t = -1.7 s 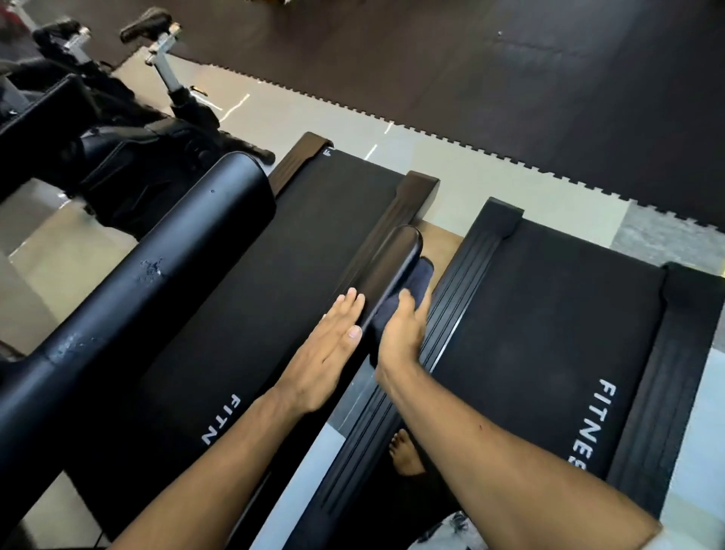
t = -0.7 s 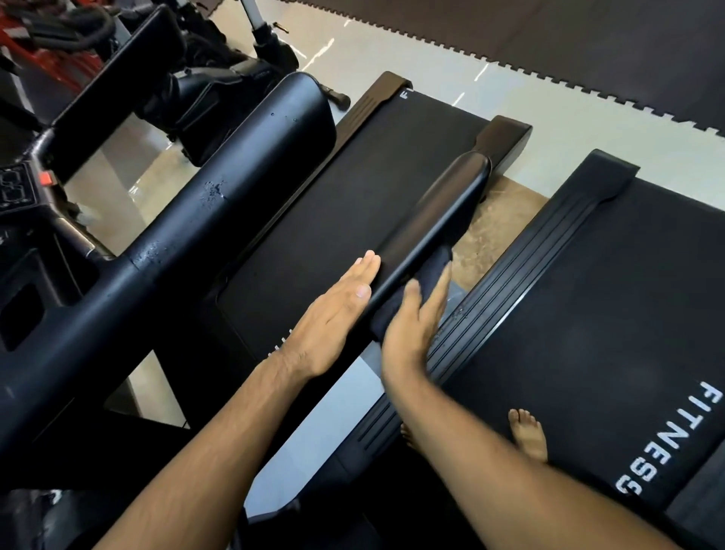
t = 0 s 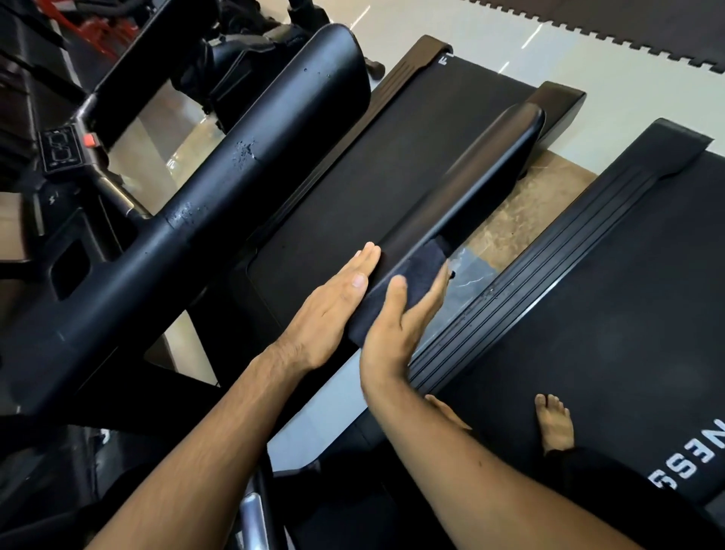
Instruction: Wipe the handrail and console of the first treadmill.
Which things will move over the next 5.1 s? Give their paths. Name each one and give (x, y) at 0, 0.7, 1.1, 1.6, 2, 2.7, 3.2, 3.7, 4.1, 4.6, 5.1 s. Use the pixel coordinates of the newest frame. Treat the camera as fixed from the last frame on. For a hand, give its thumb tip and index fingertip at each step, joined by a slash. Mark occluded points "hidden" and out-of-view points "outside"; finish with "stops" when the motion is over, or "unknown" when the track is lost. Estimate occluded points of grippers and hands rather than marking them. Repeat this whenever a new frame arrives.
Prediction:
dark blue cleaning cloth: (406, 284) (389, 323) (360, 347) (342, 370) (320, 393) (315, 416) (325, 402) (372, 344) (367, 353) (406, 307) (402, 314)
left hand: (364, 275)/(373, 253) (322, 309)/(336, 286) (299, 334)/(316, 309) (267, 368)/(286, 339) (246, 388)/(268, 359) (247, 395)/(267, 363) (285, 361)/(295, 329) (308, 345)/(313, 313) (321, 331)/(326, 298) (345, 311)/(346, 281) (375, 282)/(373, 251)
right hand: (406, 282)/(446, 265) (384, 317)/(416, 303) (357, 339)/(398, 317) (338, 361)/(374, 345) (318, 386)/(357, 365) (319, 385)/(305, 403) (314, 389)/(318, 378) (378, 336)/(376, 333) (380, 332)/(372, 335) (415, 294)/(419, 290) (433, 278)/(446, 271)

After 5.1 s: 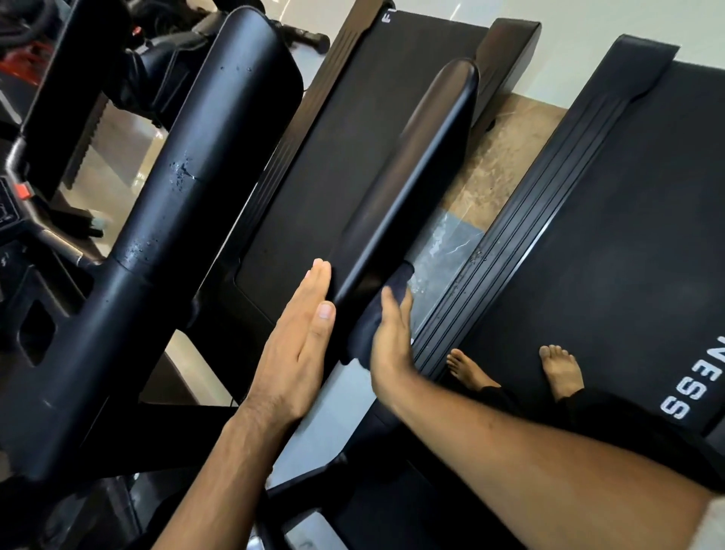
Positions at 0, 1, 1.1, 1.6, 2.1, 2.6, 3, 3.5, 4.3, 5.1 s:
dark blue cleaning cloth: (377, 313) (441, 212) (434, 226) (465, 188) (180, 327) (143, 490) outside outside outside outside
left hand: (326, 301)/(324, 263) (371, 250)/(363, 212) (375, 239)/(366, 201) (377, 223)/(364, 193) (210, 358)/(216, 336) outside outside outside outside outside
right hand: (400, 271)/(414, 258) (449, 190)/(453, 191) (449, 179)/(449, 186) (447, 195)/(470, 148) (199, 340)/(156, 300) (140, 495)/(109, 499) outside outside outside outside

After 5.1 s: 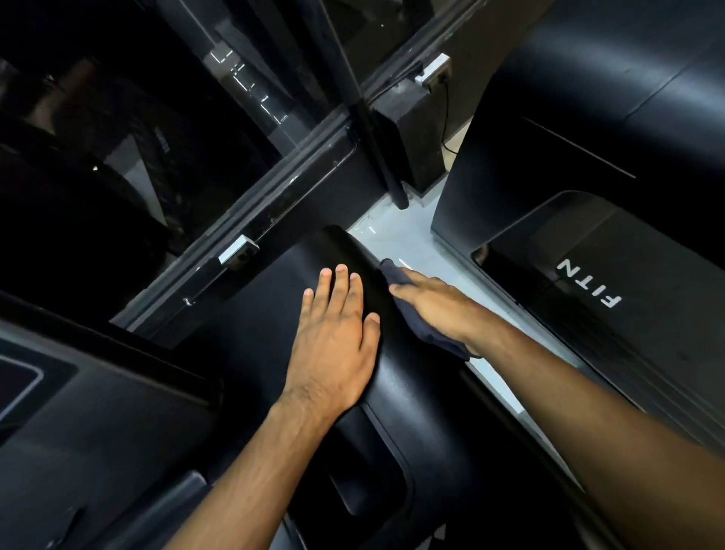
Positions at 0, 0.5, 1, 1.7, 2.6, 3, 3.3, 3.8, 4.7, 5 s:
dark blue cleaning cloth: (419, 312) (429, 356) (482, 397) (515, 454) outside outside outside outside outside outside
left hand: (371, 308)/(353, 265) (394, 340)/(376, 291) (423, 374)/(401, 317) (478, 432)/(451, 362) (566, 530)/(514, 426) outside/(541, 460) outside/(574, 493) outside/(615, 531) outside outside
right hand: (393, 286)/(388, 267) (429, 332)/(418, 301) (468, 388)/(449, 347) (520, 434)/(502, 381) outside/(573, 470) outside/(608, 505) outside/(650, 549) outside outside outside

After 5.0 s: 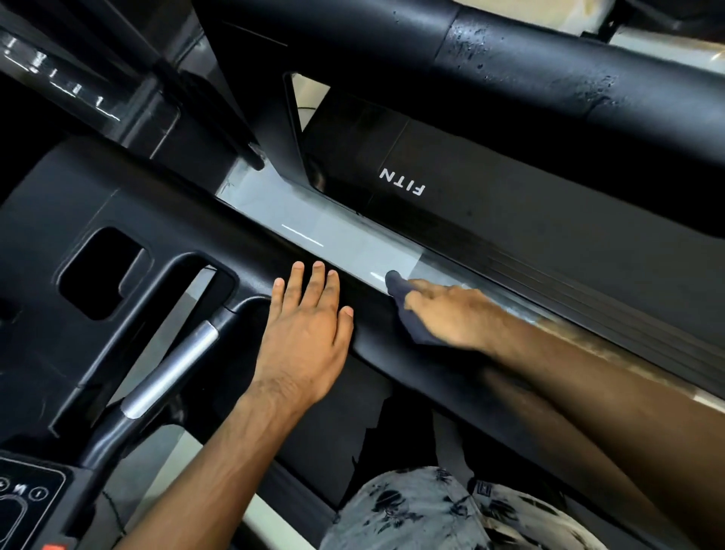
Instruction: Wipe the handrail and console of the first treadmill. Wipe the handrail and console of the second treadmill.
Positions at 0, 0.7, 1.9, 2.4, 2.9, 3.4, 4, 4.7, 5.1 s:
dark blue cleaning cloth: (413, 312) (467, 348) (574, 396) (589, 424) (648, 442) outside hidden hidden hidden
left hand: (347, 307)/(332, 267) (396, 339)/(376, 294) (506, 400)/(470, 340) (539, 422)/(499, 359) (596, 458)/(554, 384) outside/(697, 444) outside unknown
right hand: (411, 292)/(404, 284) (457, 349)/(443, 314) (574, 387)/(555, 369) (602, 425)/(572, 386) (641, 454)/(622, 410) outside unknown

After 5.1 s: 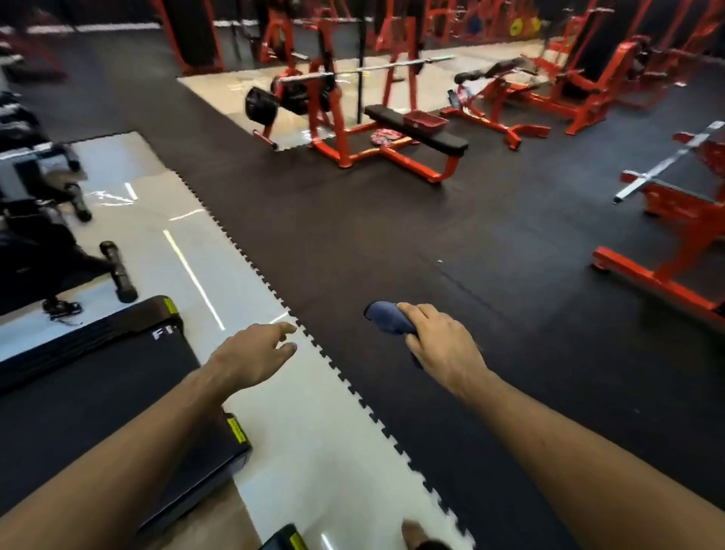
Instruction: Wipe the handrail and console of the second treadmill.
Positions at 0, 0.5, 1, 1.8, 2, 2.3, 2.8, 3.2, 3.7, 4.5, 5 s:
dark blue cleaning cloth: (397, 323) (278, 269) (121, 269) outside outside outside hidden hidden hidden hidden hidden
left hand: (294, 338)/(294, 324) (214, 314)/(204, 308) (74, 326)/(59, 331) outside outside outside outside outside outside unknown
right hand: (408, 327)/(397, 302) (290, 268)/(273, 256) (129, 263)/(108, 264) outside outside outside unknown

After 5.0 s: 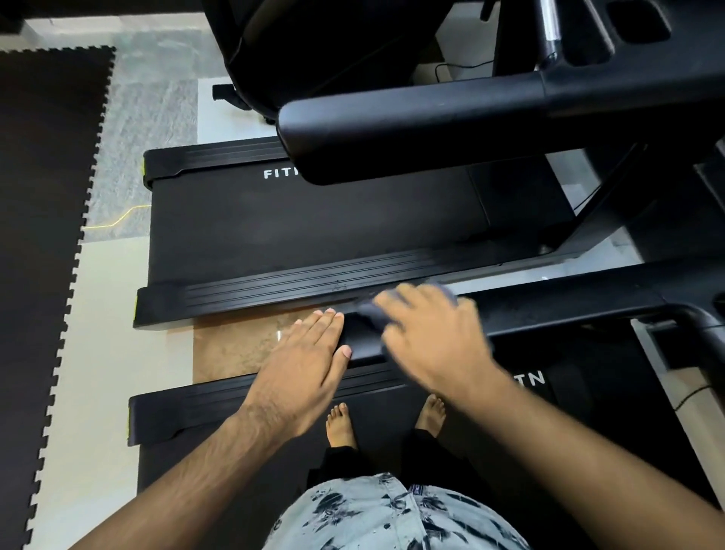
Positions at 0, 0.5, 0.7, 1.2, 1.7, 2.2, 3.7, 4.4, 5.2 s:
dark blue cleaning cloth: (421, 318) (449, 313) (490, 304) (456, 316) (540, 295) (500, 300) (592, 293) (609, 279) outside
left hand: (349, 341)/(342, 304) (367, 339)/(361, 301) (376, 338)/(372, 297) (406, 340)/(397, 296) (433, 332)/(420, 294) (466, 327)/(450, 287) (562, 313)/(531, 279) (602, 299)/(572, 269) (644, 293)/(602, 264)
right hand: (410, 306)/(405, 295) (408, 317)/(407, 302) (455, 286)/(448, 279) (440, 329)/(426, 301) (501, 285)/(498, 271) (510, 298)/(489, 277) (567, 300)/(550, 279) (618, 289)/(593, 268) (669, 264)/(653, 244)

